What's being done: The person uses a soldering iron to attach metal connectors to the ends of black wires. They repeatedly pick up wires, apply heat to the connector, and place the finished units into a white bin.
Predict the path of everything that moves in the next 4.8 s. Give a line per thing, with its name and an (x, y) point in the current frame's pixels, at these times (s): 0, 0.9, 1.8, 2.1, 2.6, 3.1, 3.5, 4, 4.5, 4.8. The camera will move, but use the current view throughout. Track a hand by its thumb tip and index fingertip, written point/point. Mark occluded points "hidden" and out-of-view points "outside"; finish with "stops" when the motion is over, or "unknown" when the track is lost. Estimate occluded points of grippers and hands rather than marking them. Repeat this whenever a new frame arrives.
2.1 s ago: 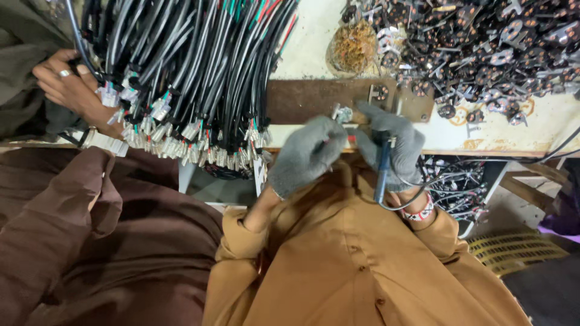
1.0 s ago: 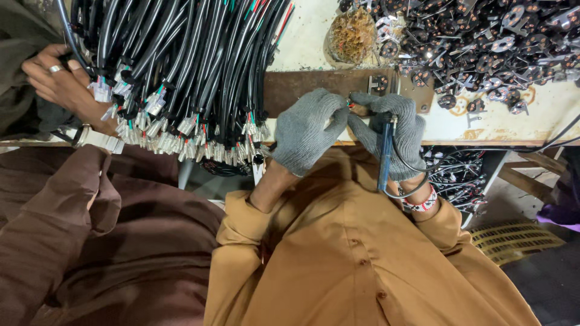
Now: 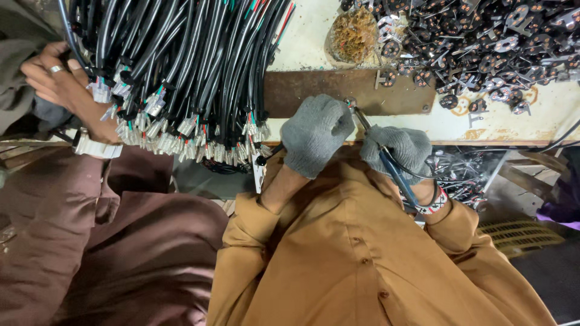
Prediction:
blue-handled soldering iron: (384, 154) (388, 153) (384, 153) (385, 152) (389, 150) (410, 139) (399, 142) (419, 156) (420, 144) (391, 136)
black wire with white plug: (275, 150) (275, 151) (275, 149) (275, 148) (275, 149) (264, 151) (261, 152) (265, 151) (279, 147) (279, 148)
round metal connector: (350, 103) (350, 103) (352, 101) (351, 100) (351, 102) (329, 105) (332, 104) (336, 105) (360, 106) hidden
round metal connector: (386, 79) (386, 79) (386, 79) (386, 79) (386, 79) (386, 79) (373, 84) stops
left hand: (348, 111)/(346, 110) (346, 112)/(343, 109) (348, 111)/(344, 108) (348, 112)/(346, 106) (345, 111)/(343, 109) (325, 114)/(323, 115) (326, 112)/(325, 114) (330, 111)/(328, 111) (354, 114)/(351, 110) (358, 117)/(351, 111)
right hand: (377, 138)/(375, 146) (368, 139)/(381, 133) (376, 142)/(379, 136) (370, 144)/(377, 135) (367, 149)/(376, 132) (400, 126)/(405, 119) (376, 127)/(388, 110) (401, 126)/(400, 127) (409, 125)/(408, 119) (368, 109)/(382, 99)

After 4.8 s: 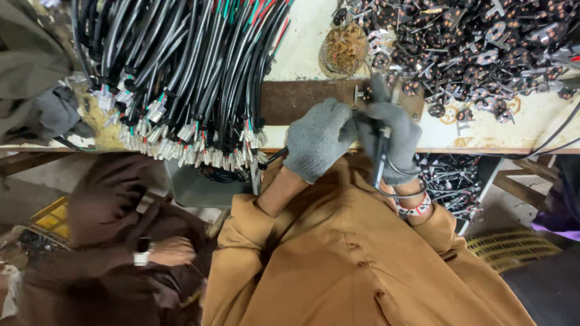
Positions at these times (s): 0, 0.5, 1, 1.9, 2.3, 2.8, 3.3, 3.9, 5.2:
blue-handled soldering iron: (383, 143) (382, 140) (380, 142) (404, 140) (409, 146) (406, 144) (411, 152) (436, 165) (403, 168)
black wire with white plug: hidden hidden hidden hidden (215, 107) (314, 125) (274, 112) (372, 159) (354, 151)
black wire with white plug: hidden hidden hidden hidden hidden (116, 30) outside stops
left hand: (352, 126)/(346, 121) (351, 126)/(348, 121) (349, 133)/(346, 122) (225, 87)/(202, 71) (174, 78)/(149, 42) (132, 47)/(90, 21) (321, 154)/(325, 139) (344, 185)/(351, 175) (348, 161)/(351, 151)
right hand: (362, 118)/(374, 109) (367, 115)/(380, 108) (360, 120)/(371, 111) (382, 118)/(393, 116) (395, 120)/(397, 116) (384, 123)/(392, 125) (400, 125)/(402, 123) (374, 139)/(385, 130) (360, 152)/(396, 138)

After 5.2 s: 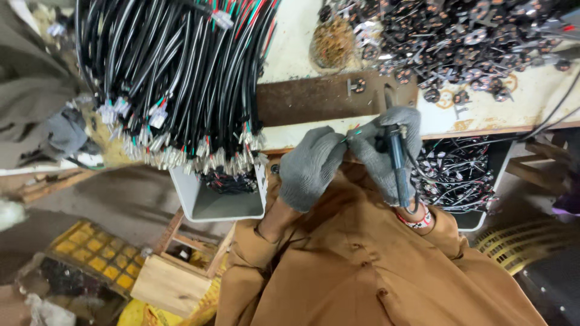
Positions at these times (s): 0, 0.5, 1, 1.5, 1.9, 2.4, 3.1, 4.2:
blue-handled soldering iron: (396, 149) (433, 146) (410, 155) (413, 147) (415, 145) (397, 138) (401, 131) (353, 132)
black wire with white plug: (346, 139) (354, 111) (353, 129) (355, 134) (335, 134) (321, 137) (329, 121) (281, 67)
round metal connector: (357, 86) (357, 86) (357, 86) (357, 86) (357, 86) (357, 86) (357, 86) (325, 98)
left hand: (341, 149)/(342, 139) (348, 113)/(349, 113) (359, 116)/(358, 109) (364, 122)/(363, 116) (337, 135)/(336, 129) (334, 135)/(333, 130) (332, 115)/(329, 113) (296, 56)/(287, 53)
right hand: (353, 139)/(385, 121) (406, 125)/(412, 110) (379, 144)/(390, 128) (376, 151)/(387, 132) (374, 141)/(398, 117) (354, 133)/(378, 114) (357, 127)/(378, 105) (326, 115)/(342, 110)

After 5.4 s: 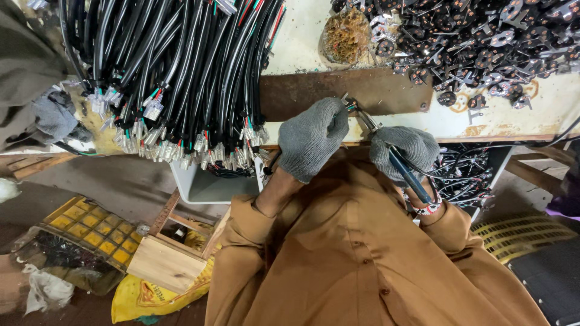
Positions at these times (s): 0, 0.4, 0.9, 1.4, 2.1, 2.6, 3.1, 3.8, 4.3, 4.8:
blue-handled soldering iron: (392, 154) (390, 153) (395, 153) (397, 152) (389, 153) (390, 150) (392, 150) (418, 140) (427, 138) (522, 37)
black wire with white plug: (273, 160) (276, 157) (275, 158) (274, 158) (275, 156) (273, 157) (273, 156) (273, 156) (309, 117) (309, 114)
round metal connector: (350, 105) (350, 102) (355, 104) (353, 101) (352, 101) (351, 99) (352, 100) (348, 100) (320, 96) (318, 92)
left hand: (346, 114)/(343, 106) (351, 114)/(343, 114) (350, 113)/(349, 106) (351, 112)/(347, 105) (350, 113)/(347, 107) (349, 109)/(346, 102) (350, 117)/(346, 105) (347, 110)/(347, 105) (320, 109)/(313, 110) (318, 104)/(313, 108)
right hand: (376, 141)/(383, 136) (369, 140)/(380, 135) (374, 136)/(386, 133) (374, 140)/(386, 133) (368, 139)/(379, 128) (368, 135)/(380, 129) (371, 132)/(384, 126) (401, 131)/(407, 121) (398, 112)/(418, 106) (478, 15)/(528, 0)

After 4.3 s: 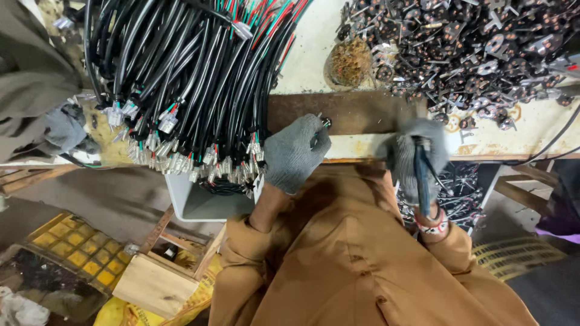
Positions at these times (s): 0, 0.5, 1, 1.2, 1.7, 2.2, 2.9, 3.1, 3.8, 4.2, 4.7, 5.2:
blue-handled soldering iron: (421, 163) (499, 81) (456, 145) (399, 158) (381, 154) (438, 192) (378, 155) (373, 153) (391, 167) (386, 171) (397, 161) (388, 162)
black wire with white plug: (314, 140) (314, 137) (316, 134) (318, 135) (317, 138) (315, 138) (334, 142) (280, 160) (326, 146) (317, 150) (328, 143) (328, 144)
round metal connector: (324, 122) (322, 118) (325, 118) (327, 119) (326, 124) (325, 123) (344, 129) (342, 129) (335, 126) (326, 119) (336, 123) (340, 126)
left hand: (325, 134)/(319, 134) (323, 129)/(318, 133) (327, 130)/(318, 132) (327, 131)/(319, 133) (322, 130)/(315, 137) (325, 133)/(319, 136) (345, 135)/(337, 131) (346, 134)/(339, 126) (327, 150)/(327, 133) (328, 145)/(327, 140) (333, 153)/(330, 148) (334, 155)/(334, 150)
right hand: (395, 139)/(413, 135) (462, 62)/(502, 53) (454, 99)/(468, 87) (379, 136)/(394, 127) (380, 140)/(371, 127) (405, 175)/(419, 150) (352, 131)/(372, 125) (356, 131)/(366, 123) (347, 149)/(375, 134) (352, 152)/(377, 142) (359, 146)/(382, 131) (354, 149)/(377, 136)

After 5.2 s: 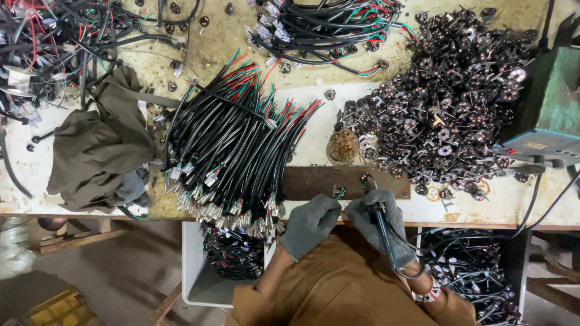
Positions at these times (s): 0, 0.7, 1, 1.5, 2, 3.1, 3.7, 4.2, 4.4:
blue-handled soldering iron: (382, 223) (385, 223) (383, 223) (501, 266) (396, 229) (393, 222) (395, 222) (390, 225) (391, 217)
black wire with white plug: (332, 206) (330, 209) (330, 210) (324, 213) (325, 226) (329, 216) (326, 222) stops
round metal connector: (340, 191) (339, 191) (338, 193) (332, 194) (331, 206) (329, 204) stops
right hand: (353, 212)/(370, 201) (353, 215)/(371, 201) (354, 213)/(372, 202) (465, 241)/(500, 239) (370, 213)/(379, 208) (363, 201)/(372, 197) (365, 205)/(377, 200) (361, 203)/(371, 194) (360, 198)/(372, 188)

